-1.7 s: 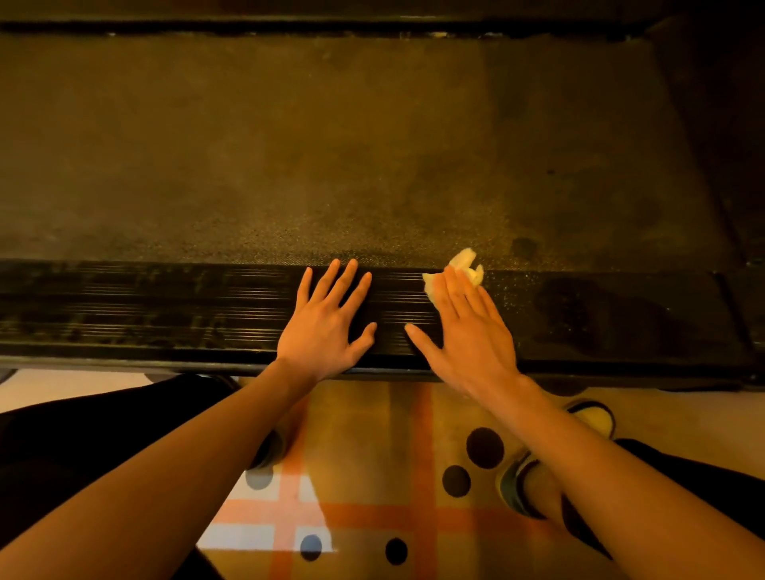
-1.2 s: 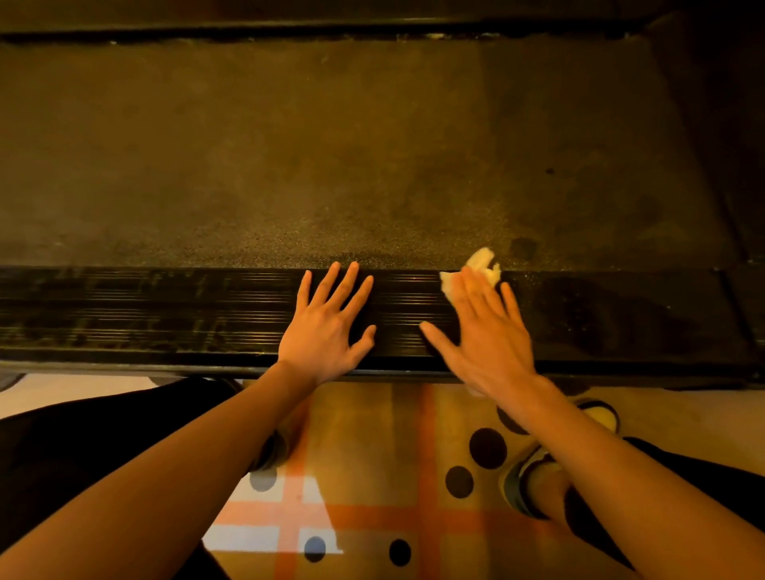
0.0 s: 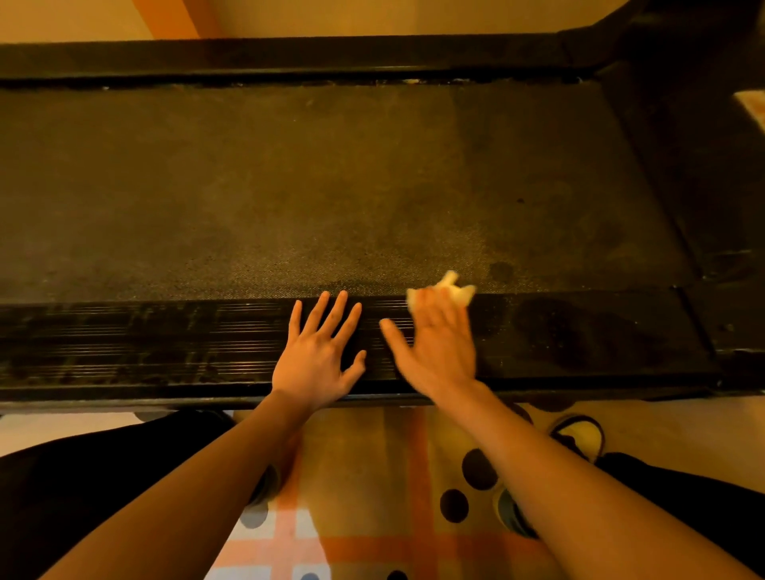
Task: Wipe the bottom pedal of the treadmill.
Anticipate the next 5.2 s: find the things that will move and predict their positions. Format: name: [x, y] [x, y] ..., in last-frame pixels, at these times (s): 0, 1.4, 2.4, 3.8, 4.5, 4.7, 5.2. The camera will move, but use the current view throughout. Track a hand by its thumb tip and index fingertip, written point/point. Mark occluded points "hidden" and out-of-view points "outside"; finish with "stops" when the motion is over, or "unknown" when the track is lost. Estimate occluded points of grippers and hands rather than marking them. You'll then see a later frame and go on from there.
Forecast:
crumpled white wipe: [441, 294] [535, 291] [533, 297] [535, 328] [452, 345] [511, 354] [523, 357]
right hand: [389, 316]/[421, 287] [486, 306]/[518, 286] [488, 323]/[520, 289] [489, 366]/[520, 320] [388, 388]/[430, 337] [465, 405]/[493, 350] [478, 414]/[507, 355]

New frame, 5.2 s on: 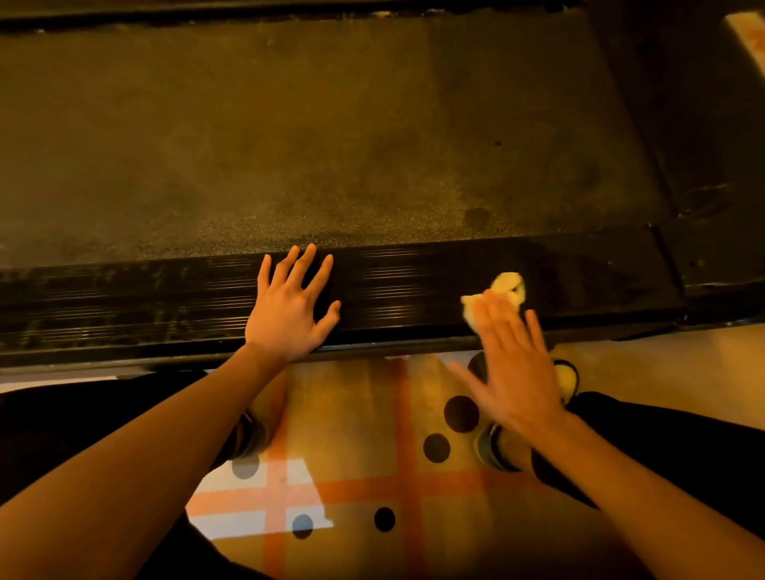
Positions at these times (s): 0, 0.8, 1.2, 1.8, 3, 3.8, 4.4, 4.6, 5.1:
crumpled white wipe: [495, 300] [431, 306] [543, 299] [521, 283] [433, 244] [455, 254] [489, 244] [462, 238] [472, 236]
right hand: [451, 357]/[481, 300] [422, 385]/[414, 321] [537, 367]/[530, 307] [482, 338]/[501, 286] [381, 272]/[404, 241] [418, 297]/[443, 250] [444, 283]/[476, 238] [402, 257]/[443, 229] [412, 261]/[452, 227]

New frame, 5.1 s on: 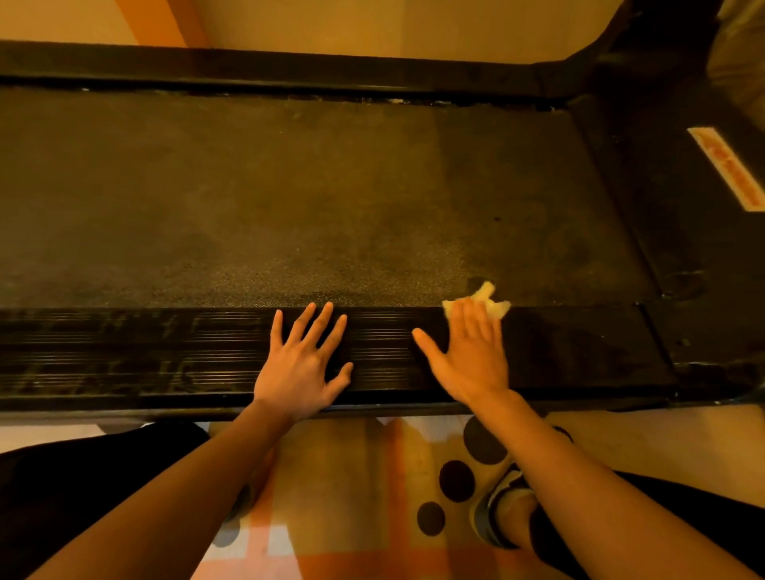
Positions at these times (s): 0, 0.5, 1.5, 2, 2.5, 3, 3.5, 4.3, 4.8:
crumpled white wipe: [477, 306] [501, 310] [516, 313] [554, 311] [580, 311] [575, 307] [560, 313] [571, 311] [628, 311]
left hand: [349, 364]/[340, 319] [350, 362]/[340, 319] [360, 359]/[341, 316] [472, 359]/[457, 315] stops
right hand: [422, 328]/[457, 295] [449, 321]/[482, 294] [480, 346]/[497, 308] [525, 341]/[533, 305] [556, 334]/[558, 303] [552, 329]/[551, 299] [537, 342]/[541, 304] [526, 322]/[539, 298] [583, 317]/[598, 302]

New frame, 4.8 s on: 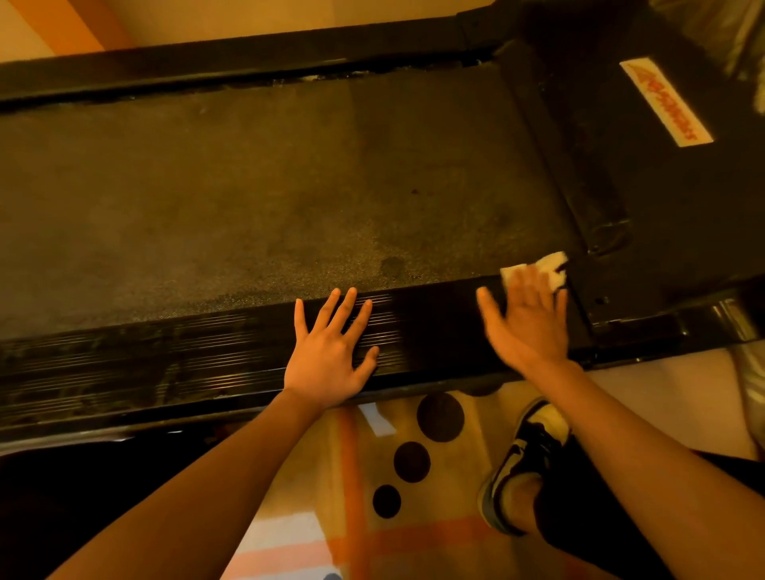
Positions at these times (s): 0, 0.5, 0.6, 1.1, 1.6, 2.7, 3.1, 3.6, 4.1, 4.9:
crumpled white wipe: [535, 275] [540, 267] [524, 295] [460, 281] [491, 295] [524, 326] [555, 335] [580, 337] [577, 319] [544, 334]
right hand: [483, 288]/[514, 268] [492, 284]/[525, 263] [469, 329]/[506, 291] [425, 322]/[444, 279] [451, 342]/[478, 296] [464, 350]/[501, 317] [505, 372]/[549, 336] [525, 366]/[570, 340] [525, 335]/[565, 309] [492, 378]/[528, 331]

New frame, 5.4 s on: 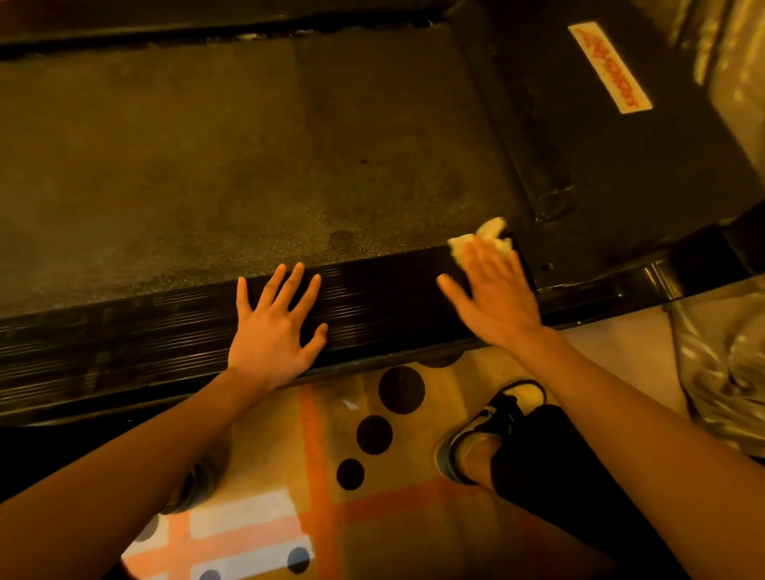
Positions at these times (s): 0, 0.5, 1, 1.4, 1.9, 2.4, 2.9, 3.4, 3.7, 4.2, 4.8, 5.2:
crumpled white wipe: [482, 243] [414, 248] [453, 276] [563, 293] [566, 287] [557, 290] [569, 290] [548, 267] [541, 263] [556, 227] [592, 216] [554, 191]
left hand: [325, 322]/[315, 276] [325, 322]/[315, 276] [383, 319]/[376, 270] [415, 325]/[413, 274] stops
right hand: [446, 275]/[464, 238] [388, 279]/[403, 243] [425, 314]/[447, 272] [521, 326]/[550, 287] [521, 324]/[547, 290] [519, 323]/[547, 288] [505, 293]/[561, 280] [508, 292]/[536, 263] [502, 294]/[527, 263] [517, 250]/[546, 227] [530, 222]/[581, 214] [509, 210]/[541, 195]

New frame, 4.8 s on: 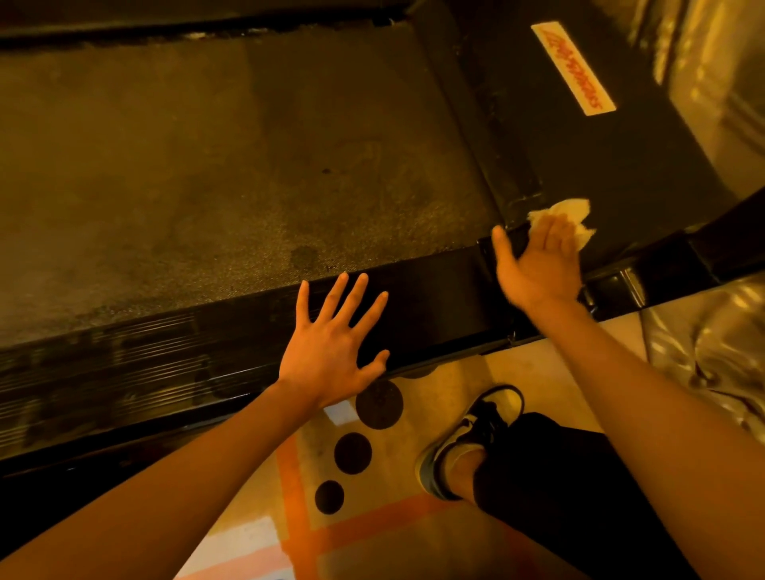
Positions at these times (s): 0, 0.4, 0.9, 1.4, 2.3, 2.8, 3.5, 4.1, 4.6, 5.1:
crumpled white wipe: [561, 224] [522, 199] [522, 194] [498, 161] [529, 247] [533, 248] [533, 245] [550, 286] [545, 294] [549, 302]
right hand: [499, 232]/[550, 220] [477, 220]/[509, 201] [482, 220]/[508, 195] [455, 192]/[481, 167] [478, 280]/[514, 246] [481, 274]/[521, 245] [485, 279]/[529, 241] [489, 320]/[546, 281] [491, 324]/[535, 290] [493, 326]/[535, 298]

